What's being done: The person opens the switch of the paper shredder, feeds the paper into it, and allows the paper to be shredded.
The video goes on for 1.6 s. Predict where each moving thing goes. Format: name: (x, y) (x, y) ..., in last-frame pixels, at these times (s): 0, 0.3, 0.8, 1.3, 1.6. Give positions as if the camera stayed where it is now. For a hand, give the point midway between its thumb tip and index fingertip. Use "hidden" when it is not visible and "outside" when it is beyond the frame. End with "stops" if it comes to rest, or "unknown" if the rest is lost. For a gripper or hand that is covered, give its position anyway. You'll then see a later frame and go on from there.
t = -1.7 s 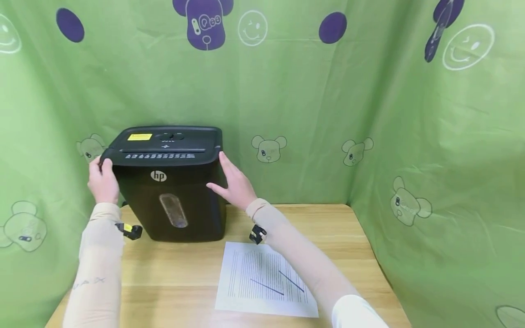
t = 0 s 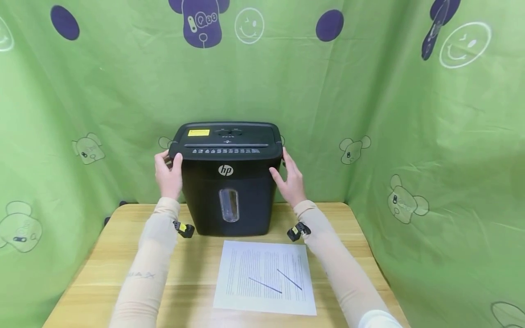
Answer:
right hand: (290, 157) (293, 151) (283, 111) (248, 107) (245, 121)

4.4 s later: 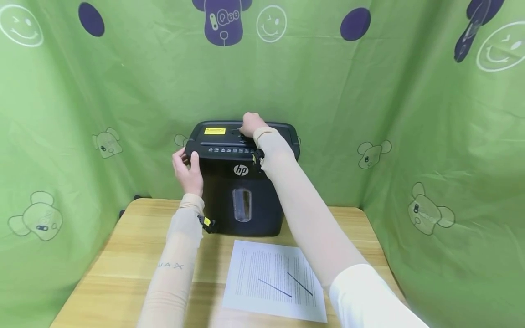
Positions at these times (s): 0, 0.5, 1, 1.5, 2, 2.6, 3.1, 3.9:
left hand: (205, 151) (205, 150) (206, 150) (205, 150) (206, 151) (205, 159) (227, 223) (243, 280)
right hand: (256, 130) (257, 130) (258, 126) (265, 125) (292, 142) (327, 183) (312, 221) (291, 249)

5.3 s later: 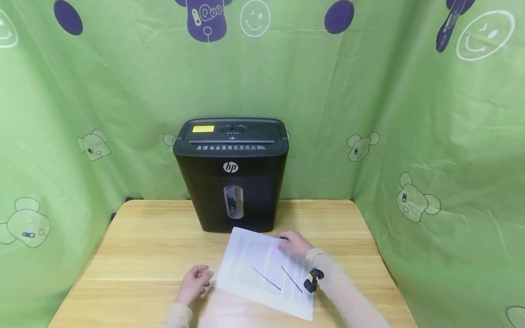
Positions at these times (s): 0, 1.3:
printed sheet of paper: (267, 272) (252, 235)
left hand: (224, 267) (242, 245)
right hand: (289, 242) (295, 224)

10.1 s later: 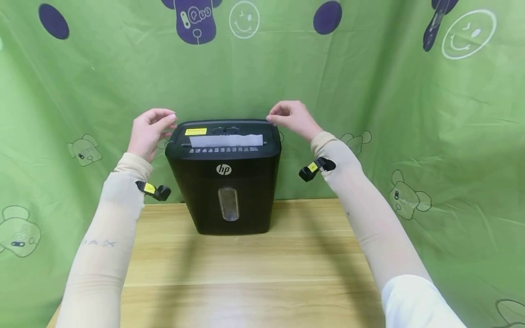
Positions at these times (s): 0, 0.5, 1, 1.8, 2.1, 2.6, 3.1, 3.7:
left hand: (191, 115) (177, 124) (177, 136) (185, 144) stops
right hand: (280, 118) (291, 123) (297, 129) (295, 130) (287, 124) (266, 114) (244, 107) (236, 115)

